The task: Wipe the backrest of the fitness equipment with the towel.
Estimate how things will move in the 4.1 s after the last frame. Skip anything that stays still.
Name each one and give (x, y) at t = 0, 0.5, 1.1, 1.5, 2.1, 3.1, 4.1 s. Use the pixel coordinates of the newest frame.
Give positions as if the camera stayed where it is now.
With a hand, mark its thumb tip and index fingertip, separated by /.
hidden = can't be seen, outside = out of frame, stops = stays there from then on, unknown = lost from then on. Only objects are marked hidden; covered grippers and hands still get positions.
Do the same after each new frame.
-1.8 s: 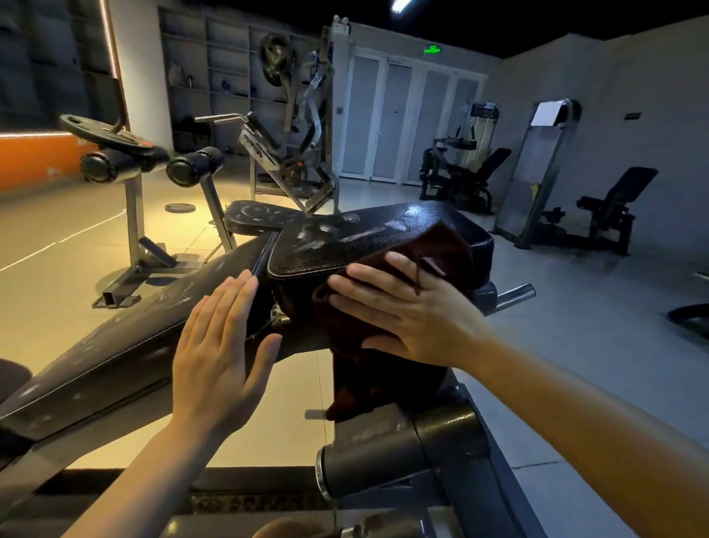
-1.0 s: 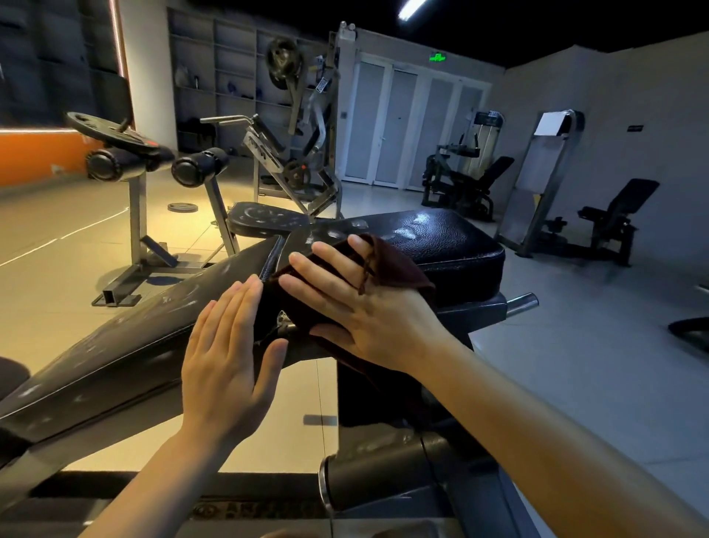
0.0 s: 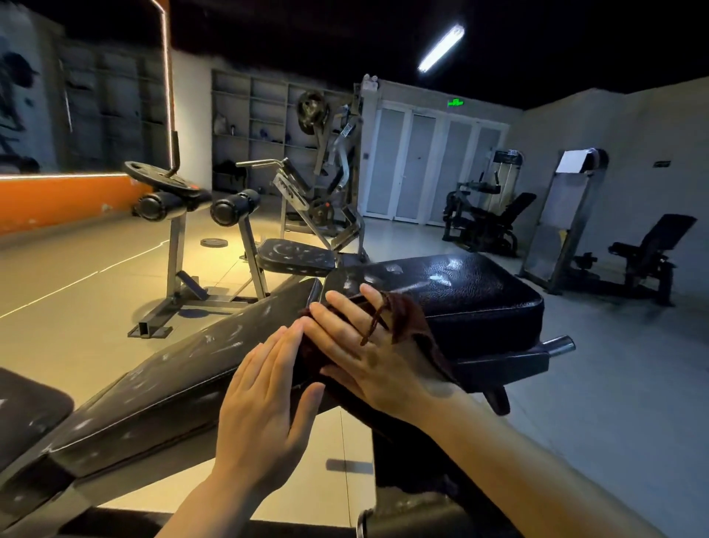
dark red towel: (382, 355) (458, 375) (335, 375) (280, 399) (254, 397) (281, 365) (256, 390)
left hand: (319, 373)/(303, 322) (323, 374)/(305, 327) (227, 348)/(243, 339) (234, 357)/(239, 325) (237, 383)/(234, 372) (98, 405)/(129, 366) (102, 392)/(122, 358)
right hand: (323, 354)/(310, 311) (410, 340)/(405, 291) (311, 327)/(300, 306) (251, 371)/(255, 328) (272, 360)/(310, 336) (269, 342)/(313, 324) (244, 357)/(298, 352)

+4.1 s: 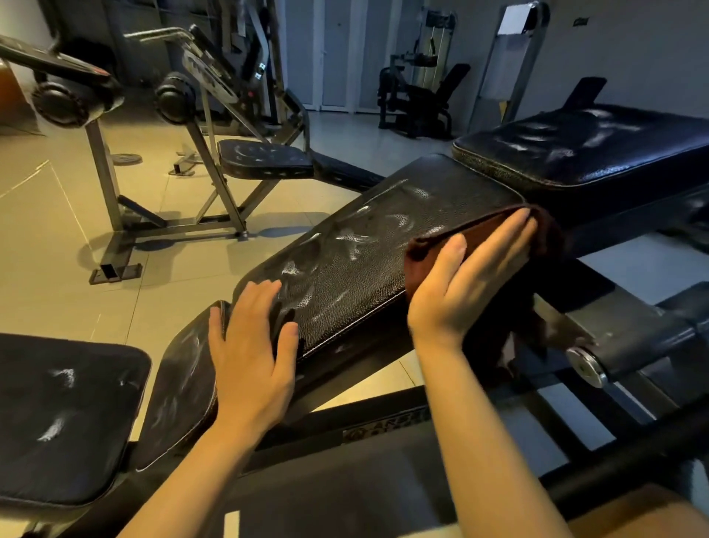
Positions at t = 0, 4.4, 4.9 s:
left hand: (287, 317)/(277, 279) (244, 312)/(234, 283) (211, 320)/(227, 305)

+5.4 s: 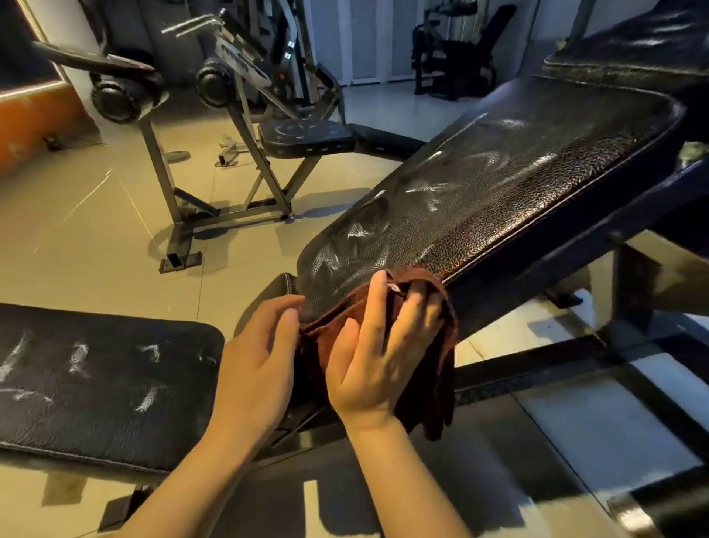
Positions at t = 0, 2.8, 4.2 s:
dark red towel: (388, 344) (372, 373) (478, 306)
left hand: (291, 307)/(310, 296) (295, 337)/(306, 299) (292, 304)/(295, 289)
right hand: (359, 311)/(384, 273) (320, 324)/(362, 292) (471, 226)/(504, 188)

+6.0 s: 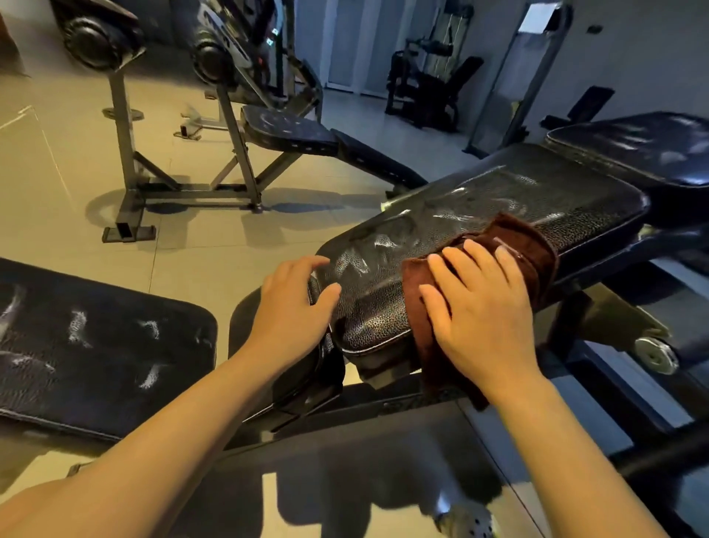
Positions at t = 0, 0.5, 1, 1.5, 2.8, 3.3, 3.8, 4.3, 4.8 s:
dark red towel: (476, 300) (427, 318) (536, 261) (514, 270) (487, 288) (466, 298) (480, 290) (516, 267) (412, 319)
left hand: (333, 282)/(328, 256) (327, 258)/(331, 239) (345, 257)/(360, 247) (341, 263)/(352, 249) (365, 282)/(365, 257) (359, 275)/(364, 255) (343, 276)/(345, 257) (333, 299)/(338, 270) (309, 283)/(320, 258)
right hand: (432, 281)/(439, 258) (389, 309)/(396, 284) (478, 229)/(484, 196) (476, 251)/(488, 227) (470, 252)/(476, 222) (462, 258)/(469, 238) (450, 243)/(457, 222) (524, 220)/(530, 216) (373, 288)/(384, 259)

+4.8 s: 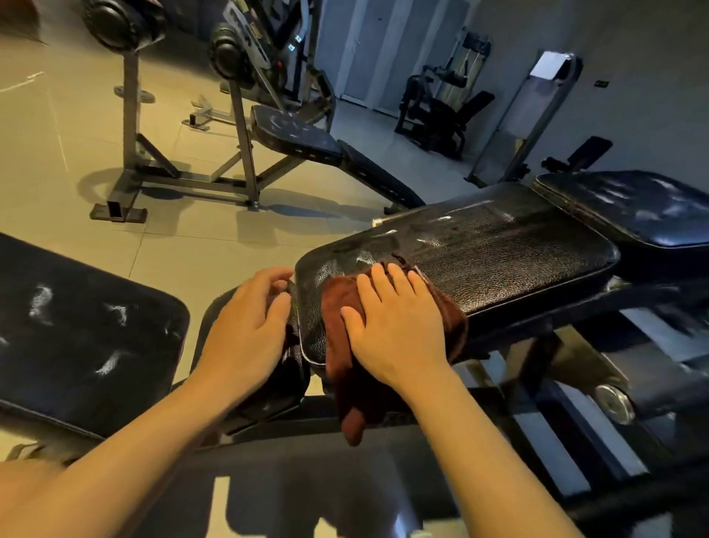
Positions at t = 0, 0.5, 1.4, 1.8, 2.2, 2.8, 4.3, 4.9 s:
dark red towel: (382, 338) (478, 318) (361, 351) (478, 317) (355, 361) (428, 334) (446, 339) outside
left hand: (283, 290)/(298, 267) (279, 295)/(290, 272) (275, 296)/(285, 271) (285, 302)/(297, 276) (304, 311)/(313, 286) (336, 299)/(343, 278) (409, 303)/(397, 279) (628, 291)/(578, 250)
right hand: (346, 303)/(364, 276) (492, 250)/(500, 236) (350, 301)/(357, 284) (467, 264)/(481, 237) (340, 325)/(349, 319) (396, 280)/(416, 256) (395, 286)/(396, 276) outside

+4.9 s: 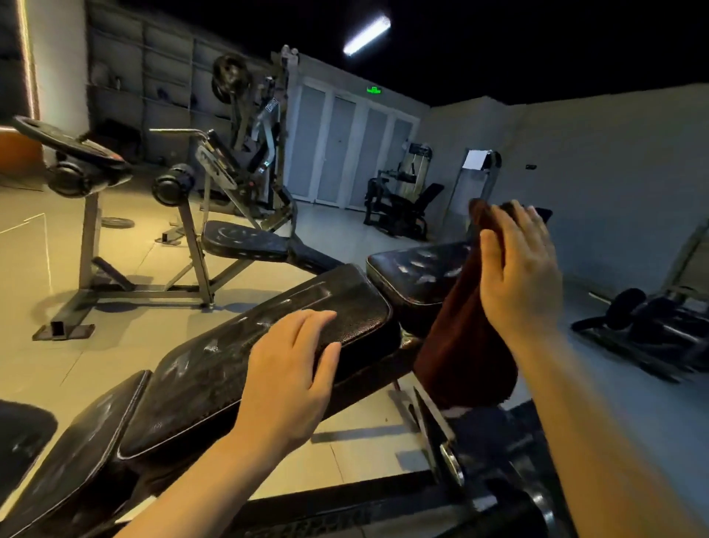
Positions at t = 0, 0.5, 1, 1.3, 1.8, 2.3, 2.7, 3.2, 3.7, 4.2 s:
dark red towel: (471, 322) (466, 329) (483, 322) (432, 339) (452, 326) (488, 319) (417, 345) (494, 322) (491, 321) (413, 341)
left hand: (339, 344)/(334, 314) (362, 310)/(355, 290) (364, 311)/(357, 292) (366, 310)/(357, 301) (367, 315)/(356, 304) (366, 314)/(354, 293) stops
right hand: (490, 230)/(500, 209) (434, 273)/(423, 259) (449, 257)/(453, 249) (399, 280)/(399, 260) (421, 264)/(425, 254) (491, 253)/(488, 256) (393, 281)/(385, 271) (476, 255)/(470, 266) (506, 261)/(499, 259) (405, 274)/(397, 274)

